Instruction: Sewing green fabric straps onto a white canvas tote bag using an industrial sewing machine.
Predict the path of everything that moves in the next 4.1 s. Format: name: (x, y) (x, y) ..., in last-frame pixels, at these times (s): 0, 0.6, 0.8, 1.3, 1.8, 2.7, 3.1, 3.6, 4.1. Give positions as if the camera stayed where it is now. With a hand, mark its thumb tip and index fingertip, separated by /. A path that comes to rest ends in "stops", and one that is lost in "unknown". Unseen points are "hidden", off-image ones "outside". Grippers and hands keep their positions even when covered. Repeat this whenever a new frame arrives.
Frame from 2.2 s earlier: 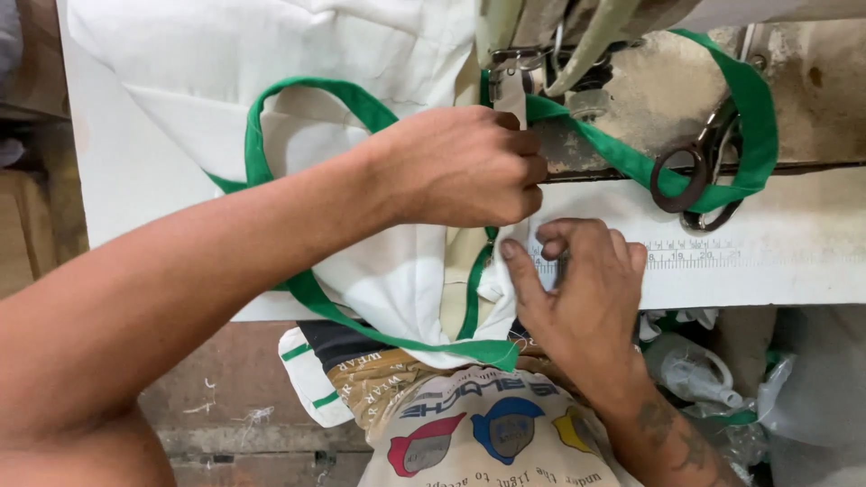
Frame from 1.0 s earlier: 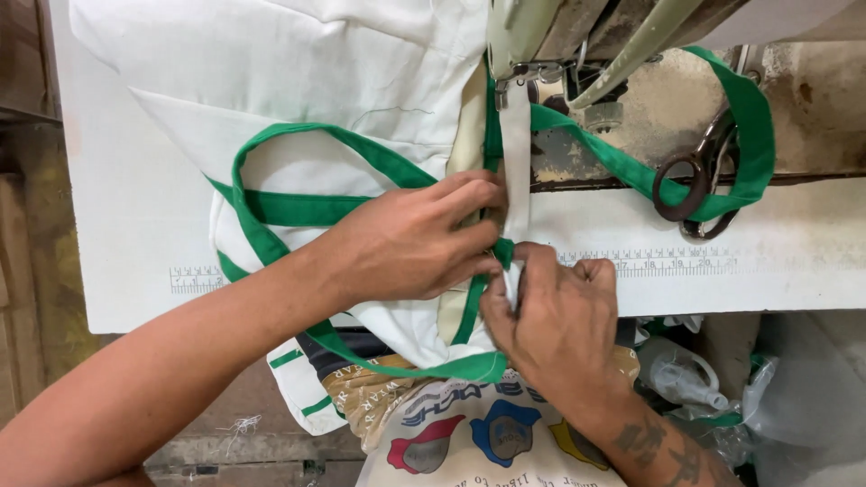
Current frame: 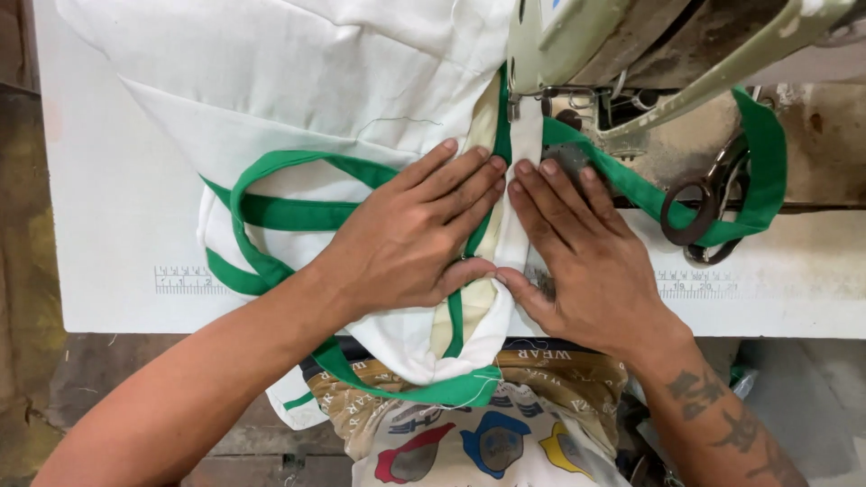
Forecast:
white canvas tote bag with green straps: (332, 142) (330, 137) (334, 134) (335, 129) (332, 117) (324, 101) (321, 104) (360, 167) (356, 195)
left hand: (504, 273)/(505, 180) (492, 269)/(492, 191) (486, 266)/(498, 189) (482, 263)/(479, 190) (480, 236)/(484, 161) (505, 143)/(526, 45) (505, 132)/(518, 36) (494, 375)/(479, 392) (505, 376)/(491, 402)
right hand: (494, 272)/(510, 186) (493, 278)/(505, 199) (494, 274)/(504, 195) (486, 266)/(497, 185) (488, 241)/(493, 159) (494, 227)/(498, 154) (496, 220)/(498, 148) (522, 231)/(493, 204) (524, 309)/(501, 275)

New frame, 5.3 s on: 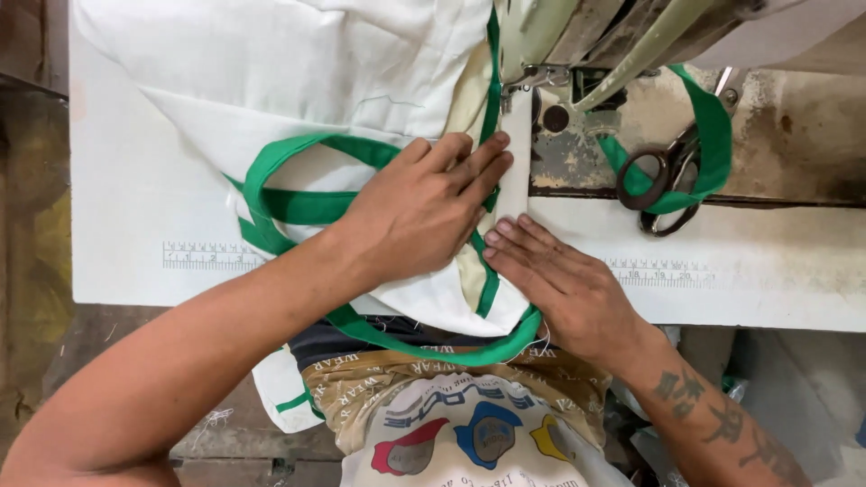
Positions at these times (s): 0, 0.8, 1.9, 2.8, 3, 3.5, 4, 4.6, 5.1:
white canvas tote bag with green straps: (332, 122) (330, 123) (332, 100) (326, 157) (417, 260) (427, 211) (446, 199) (437, 257) (373, 182)
left hand: (480, 206)/(509, 153) (477, 210)/(497, 146) (475, 186)/(494, 112) (497, 216)/(470, 208) unknown
right hand: (519, 278)/(485, 256) (495, 201)/(505, 148) (499, 173)/(510, 104) (539, 248)/(495, 235) (506, 256)/(488, 237) (503, 233)/(481, 222) (530, 227)/(510, 220) (553, 357)/(531, 341) (556, 297)/(508, 286)

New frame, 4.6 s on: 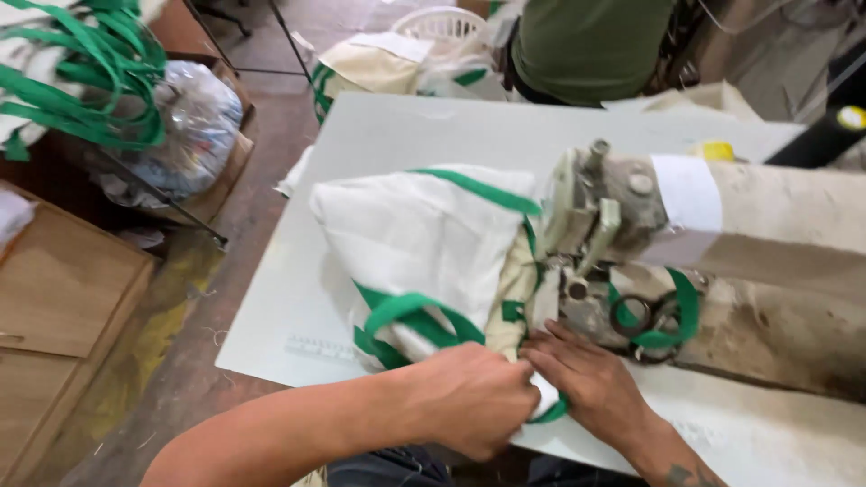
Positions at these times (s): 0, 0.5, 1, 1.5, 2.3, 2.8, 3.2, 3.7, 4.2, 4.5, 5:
white canvas tote bag with green straps: (433, 264) (370, 191) (287, 153) (289, 136) (289, 116) (305, 131) (293, 128) (278, 165) (291, 147) (293, 140) (293, 137)
left hand: (511, 424)/(510, 401) (493, 277)/(511, 249) (430, 238)/(464, 196) (431, 242)/(463, 187) (415, 226)/(448, 181) (447, 293)/(447, 278) (445, 310)/(450, 282) (437, 331)/(470, 275) (445, 335)/(430, 336) (440, 268)/(477, 193) (443, 244)/(469, 185)
right hand: (550, 368)/(527, 350) (545, 303)/(497, 291) (465, 259)/(444, 252) (472, 216)/(461, 152) (464, 208)/(456, 135) (491, 217)/(458, 205) (472, 288)/(483, 217) (579, 238)/(551, 257) (497, 293)/(465, 262) (472, 285)/(456, 261) (480, 256)/(463, 223)

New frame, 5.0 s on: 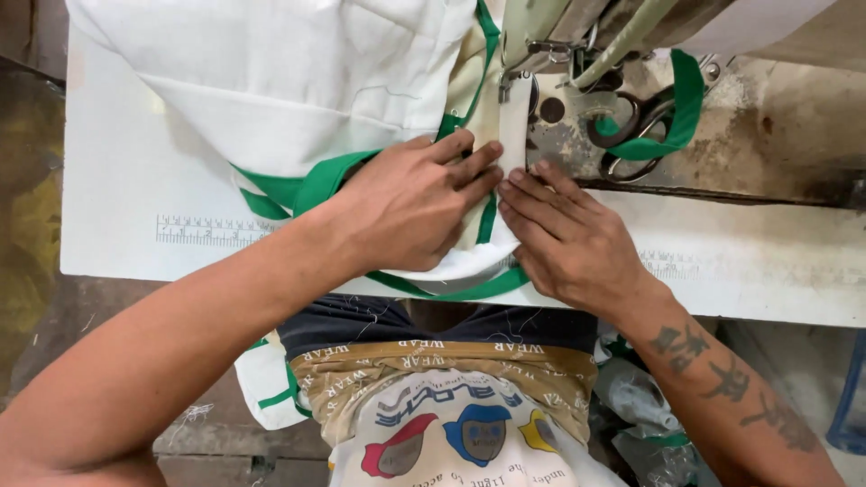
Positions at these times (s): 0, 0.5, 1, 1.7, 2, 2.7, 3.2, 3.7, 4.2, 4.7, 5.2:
white canvas tote bag with green straps: (325, 101) (343, 67) (272, 120) (289, 118) (289, 137) (283, 115) (282, 117) (283, 120) (279, 109) (280, 96) (281, 100)
left hand: (476, 224)/(503, 166) (467, 183)/(502, 127) (399, 339)/(427, 324) (461, 193)/(489, 173) (462, 213)/(495, 184) (467, 194)/(478, 174) (445, 204)/(484, 175) (451, 205)/(494, 183) (455, 196)/(501, 179) (460, 182)/(510, 162) (456, 186)/(501, 166)
right hand: (510, 237)/(498, 204) (515, 195)/(498, 170) (507, 189)/(493, 170) (489, 244)/(495, 228) (502, 219)/(495, 197) (537, 136)/(534, 99) (510, 158)/(520, 86) (501, 173)/(506, 124) (512, 173)/(507, 114) (516, 159)/(514, 103) (511, 155)/(514, 95)

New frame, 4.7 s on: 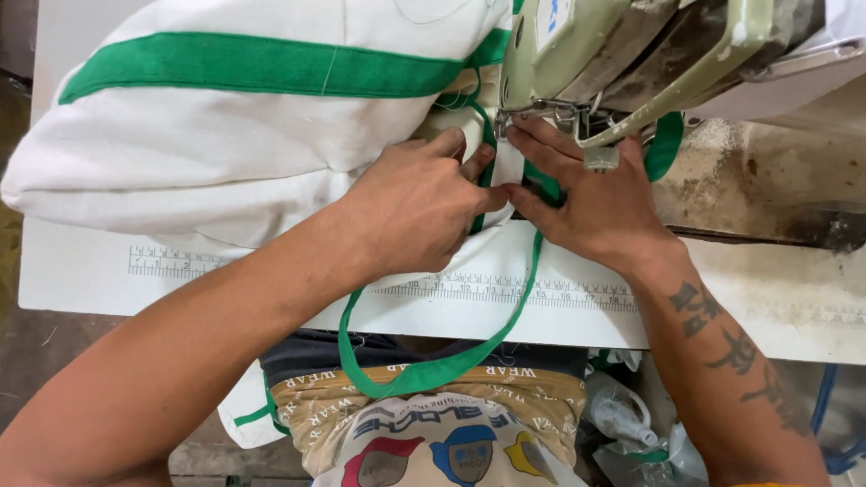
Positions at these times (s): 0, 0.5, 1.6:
white canvas tote bag with green straps: (271, 124) (272, 129) (282, 104)
left hand: (457, 216)/(508, 196) (453, 219)/(498, 199) (457, 202)/(493, 171)
right hand: (514, 193)/(511, 135) (510, 190)/(512, 127) (831, 219)/(852, 219)

